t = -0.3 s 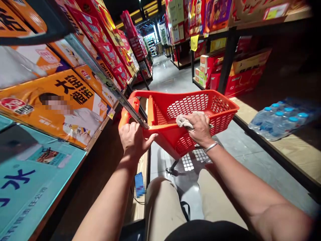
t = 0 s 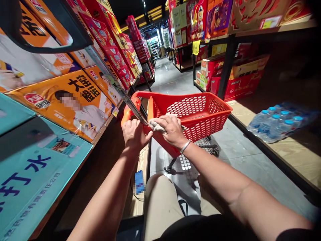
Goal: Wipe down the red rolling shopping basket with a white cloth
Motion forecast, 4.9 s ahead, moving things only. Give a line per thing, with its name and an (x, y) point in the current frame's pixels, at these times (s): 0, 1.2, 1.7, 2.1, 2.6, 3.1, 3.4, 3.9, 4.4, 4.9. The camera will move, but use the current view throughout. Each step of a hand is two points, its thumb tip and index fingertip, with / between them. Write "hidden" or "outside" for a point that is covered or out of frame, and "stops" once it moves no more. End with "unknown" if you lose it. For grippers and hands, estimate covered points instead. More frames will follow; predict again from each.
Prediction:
red rolling shopping basket: (181, 119) (176, 123) (174, 122) (173, 123) (174, 121) (176, 119) (174, 120) stops
white cloth: (156, 125) (169, 154) (176, 151) (177, 117) (213, 115) (183, 126) (189, 146) (198, 135) (207, 132) (208, 114)
left hand: (152, 130)/(143, 126) (151, 132)/(142, 125) (149, 131)/(142, 125) (164, 132)/(150, 114) (170, 130)/(163, 126) (169, 127)/(164, 122) (164, 127)/(159, 122) (166, 127)/(160, 122) (166, 127)/(161, 121) (170, 130)/(171, 119)
right hand: (159, 128)/(153, 120) (169, 153)/(168, 153) (177, 151)/(174, 152) (183, 120)/(175, 110) (219, 116)/(211, 111) (185, 131)/(181, 128) (190, 144)/(188, 146) (198, 139)/(196, 140) (213, 134)/(206, 130) (211, 118)/(208, 108)

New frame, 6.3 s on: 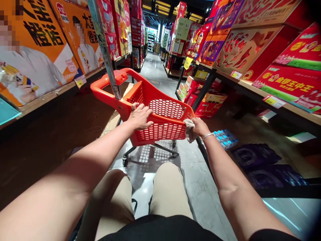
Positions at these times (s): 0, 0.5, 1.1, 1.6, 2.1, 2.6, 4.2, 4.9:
red rolling shopping basket: (153, 114) (152, 107) (142, 107) (142, 109) (138, 109) (138, 108) stops
white cloth: (190, 129) (179, 127) (165, 134) (171, 134) (166, 135) (163, 133) (163, 139) (168, 145)
left hand: (153, 122)/(151, 115) (156, 122)/(161, 113) (155, 122)/(153, 115) (160, 126)/(158, 120) (156, 122)/(154, 121) (158, 127)/(160, 129) (154, 127)/(151, 131) (150, 131)/(148, 132)
right hand: (193, 128)/(189, 125) (179, 131)/(178, 122) (167, 141)/(162, 139) (172, 140)/(168, 138) (168, 146)/(163, 141) (162, 140)/(161, 139) (164, 146)/(157, 142) (164, 147)/(169, 139)

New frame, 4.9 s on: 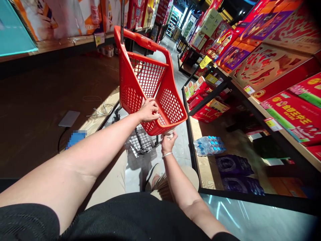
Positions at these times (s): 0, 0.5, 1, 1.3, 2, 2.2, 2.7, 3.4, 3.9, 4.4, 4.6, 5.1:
red rolling shopping basket: (150, 91) (150, 91) (150, 89) (151, 91) (152, 93) (153, 95) (157, 95) (155, 93) (152, 92) (152, 93) (151, 94) (149, 93)
white cloth: (169, 135) (166, 134) (165, 127) (166, 126) (172, 122) (166, 120) (154, 130) (155, 127) (152, 128) (162, 116) (158, 115) (158, 114)
left hand: (158, 116)/(156, 116) (157, 114)/(159, 115) (153, 114)/(154, 117) (164, 127)/(164, 118) (156, 124)/(154, 124) (149, 120)/(152, 118) (141, 125)/(149, 112) (143, 127)/(150, 113) (142, 127)/(148, 113) (141, 127)/(147, 115) (137, 125)/(142, 114) (138, 125)/(145, 115)
right hand: (164, 135)/(170, 129) (159, 140)/(160, 135) (173, 133)/(167, 122) (168, 127)/(164, 120) (175, 124)/(172, 122) (170, 125)/(165, 117) (147, 136)/(144, 137) (155, 135)/(149, 133) (150, 132)/(147, 129) (165, 122)/(163, 112) (152, 124)/(152, 115) (162, 119)/(155, 118)

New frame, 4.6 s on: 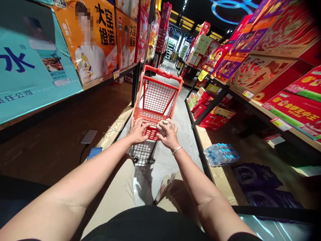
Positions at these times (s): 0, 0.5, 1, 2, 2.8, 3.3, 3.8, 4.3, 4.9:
red rolling shopping basket: (156, 108) (154, 108) (155, 108) (173, 109) (178, 110) (177, 109) (175, 108) stops
white cloth: (164, 126) (163, 125) (166, 120) (166, 124) (167, 121) (185, 116) (169, 114) (156, 134) (170, 119)
left hand: (146, 136)/(150, 126) (147, 136)/(153, 126) (144, 138)/(151, 127) (155, 129)/(160, 123) (155, 127)/(160, 122) (163, 129)/(165, 116) (156, 127)/(158, 123) (149, 123)/(153, 121) (148, 122)/(152, 121)
right hand: (159, 134)/(158, 126) (167, 129)/(161, 128) (166, 123)/(164, 123) (164, 132)/(162, 127) (168, 127)/(163, 120) (185, 119)/(180, 114) (168, 121)/(167, 111) (159, 136)/(153, 136) (167, 124)/(166, 117)

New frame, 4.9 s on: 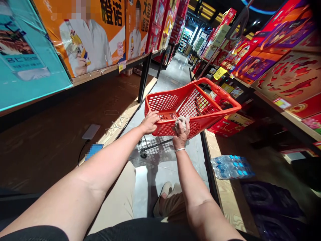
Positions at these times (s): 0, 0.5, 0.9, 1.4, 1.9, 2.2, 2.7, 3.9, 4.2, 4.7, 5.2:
red rolling shopping basket: (187, 111) (185, 110) (185, 110) (181, 114) (182, 114) (181, 113) (181, 112) (179, 114) (178, 116) (178, 115) (180, 113)
white cloth: (181, 124) (182, 122) (170, 116) (203, 114) (172, 128) (168, 135) (184, 123) (176, 139) (211, 113) (175, 122) (185, 132)
left hand: (154, 125)/(159, 124) (154, 125)/(158, 123) (159, 124)/(155, 124) (152, 122)/(153, 120) (156, 128)/(160, 118) (152, 128)/(157, 117) (152, 128)/(157, 117) (147, 128)/(153, 117) (148, 128)/(152, 118) (147, 126)/(151, 117) (161, 125)/(167, 110)
right hand: (176, 130)/(176, 122) (183, 129)/(179, 122) (169, 124)/(164, 118) (202, 119)/(200, 113) (169, 135)/(164, 131) (170, 138)/(165, 137) (176, 133)/(174, 127) (180, 141)/(176, 139) (209, 121)/(212, 109) (177, 127)/(173, 125) (188, 136)/(185, 130)

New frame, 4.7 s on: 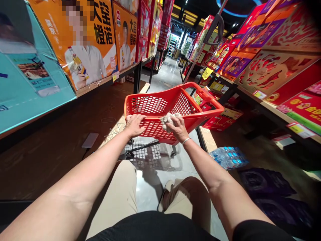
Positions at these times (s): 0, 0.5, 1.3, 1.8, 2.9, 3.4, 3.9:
white cloth: (168, 121) (179, 129) (174, 127) (196, 109) (186, 127) (198, 117) (197, 111)
left hand: (144, 127)/(146, 119) (156, 125)/(160, 111) (159, 122)/(162, 113) (160, 123)/(163, 115) (177, 123)/(179, 113) (174, 119)/(178, 111) (172, 117)/(176, 112)
right hand: (171, 126)/(167, 124) (182, 133)/(179, 127) (173, 129)/(170, 127) (199, 112)/(197, 106) (189, 133)/(185, 128) (199, 120)/(197, 117) (199, 114)/(197, 110)

